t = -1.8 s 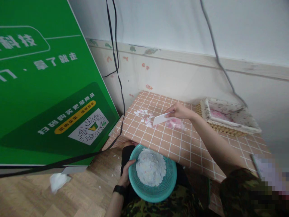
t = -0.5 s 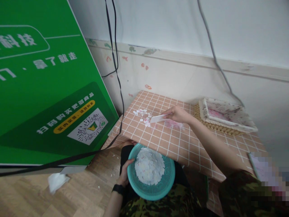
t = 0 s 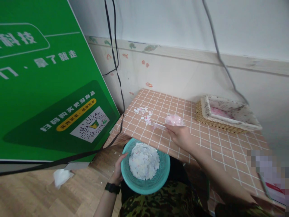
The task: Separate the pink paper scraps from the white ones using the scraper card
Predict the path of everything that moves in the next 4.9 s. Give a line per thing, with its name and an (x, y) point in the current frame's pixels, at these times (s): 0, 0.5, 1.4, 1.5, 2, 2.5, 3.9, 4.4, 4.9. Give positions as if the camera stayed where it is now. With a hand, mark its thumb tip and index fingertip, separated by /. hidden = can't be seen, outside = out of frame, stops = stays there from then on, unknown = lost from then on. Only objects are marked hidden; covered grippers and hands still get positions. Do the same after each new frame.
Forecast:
white scraper card: (162, 126) (159, 125) (160, 123) (159, 126) (160, 126) (159, 118) (156, 132) (154, 123) (157, 125)
right hand: (168, 130)/(163, 126) (165, 127)/(161, 126) (166, 123)/(163, 123) (166, 125)/(162, 125) (166, 126)/(162, 125) (166, 119)/(162, 117) (164, 136)/(158, 132) (162, 124)/(156, 121) (164, 126)/(159, 123)

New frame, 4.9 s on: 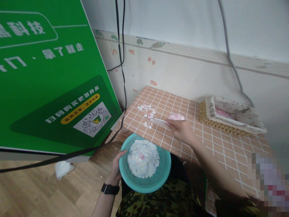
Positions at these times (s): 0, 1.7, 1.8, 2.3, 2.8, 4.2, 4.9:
white scraper card: (161, 123) (153, 124) (155, 124) (157, 122) (155, 122) (163, 123) (155, 122)
right hand: (169, 124)/(164, 121) (161, 121)/(156, 123) (162, 120)/(156, 122) (163, 120)/(158, 122) (162, 119)/(156, 119) (168, 122)/(164, 121) (161, 121)/(156, 121)

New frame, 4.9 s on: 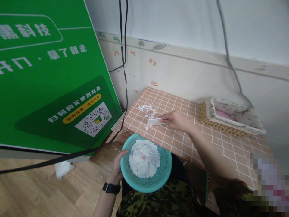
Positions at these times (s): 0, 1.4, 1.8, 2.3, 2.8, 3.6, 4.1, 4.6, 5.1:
white scraper card: (156, 122) (158, 118) (157, 120) (154, 118) (155, 124) (162, 118) (160, 119) (154, 118) (156, 118)
right hand: (162, 121)/(157, 121) (164, 117)/(158, 117) (163, 117)/(157, 116) (160, 117)/(154, 115) (160, 123)/(155, 122) (169, 118)/(164, 116) (166, 119)/(161, 118) (160, 117)/(155, 116) (161, 115)/(158, 114)

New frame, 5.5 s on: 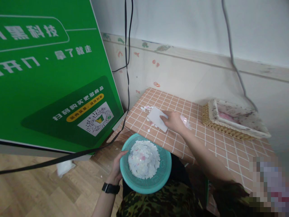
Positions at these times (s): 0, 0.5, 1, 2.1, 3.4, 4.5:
white scraper card: (158, 119) (158, 120) (155, 111) (154, 115) (157, 119) (161, 123)
loose mixed white and pink paper scraps: (148, 112) (148, 112) (150, 117) (149, 113) stops
right hand: (163, 116)/(160, 115) (162, 117)/(159, 117) (162, 110)/(158, 109) (162, 114)/(160, 116) (167, 121)/(162, 123) (167, 122)/(162, 123)

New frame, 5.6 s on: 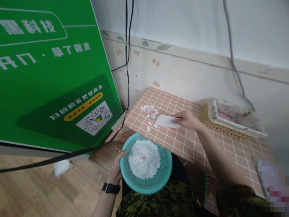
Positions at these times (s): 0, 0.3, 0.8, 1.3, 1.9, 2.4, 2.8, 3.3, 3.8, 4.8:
teal plastic colander: (146, 164) (146, 164) (146, 164) (146, 164) (146, 164) (145, 164) (143, 164) (142, 163) (142, 164) (149, 193)
white scraper card: (168, 122) (160, 120) (162, 122) (160, 126) (161, 133) (168, 128) (164, 127) (165, 147) (170, 148) (188, 148)
pink paper scrap: (144, 158) (144, 158) (144, 157) (143, 157) (143, 158) (143, 158) (141, 158) (139, 156) (139, 158) (145, 184)
left hand: (129, 152)/(133, 151) (130, 152)/(133, 151) (130, 152)/(133, 151) (130, 151)/(134, 151) (129, 152)/(133, 151) (128, 152)/(132, 151) (126, 152)/(130, 151) (124, 152)/(127, 150) (124, 155)/(128, 153) (125, 178)/(128, 177)
right hand: (173, 120)/(169, 119) (167, 121)/(162, 120) (167, 124)/(163, 123) (167, 125)/(160, 127) (167, 132)/(162, 130) (174, 126)/(170, 124) (170, 128)/(165, 126) (175, 149)/(168, 147) (179, 153)/(173, 146) unknown

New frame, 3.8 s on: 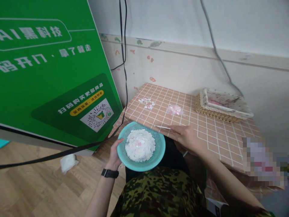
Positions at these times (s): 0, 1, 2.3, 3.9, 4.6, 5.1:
teal plastic colander: (141, 146) (147, 167) (157, 162) (160, 162) stops
white scraper card: (163, 127) (179, 123) stops
pink paper scrap: (138, 142) (144, 161) hidden hidden hidden hidden
left hand: (125, 140)/(129, 138) (126, 156)/(129, 155) (133, 146)/(136, 147) (136, 145)/(143, 143) (137, 144)/(142, 144) (137, 144)/(141, 145)

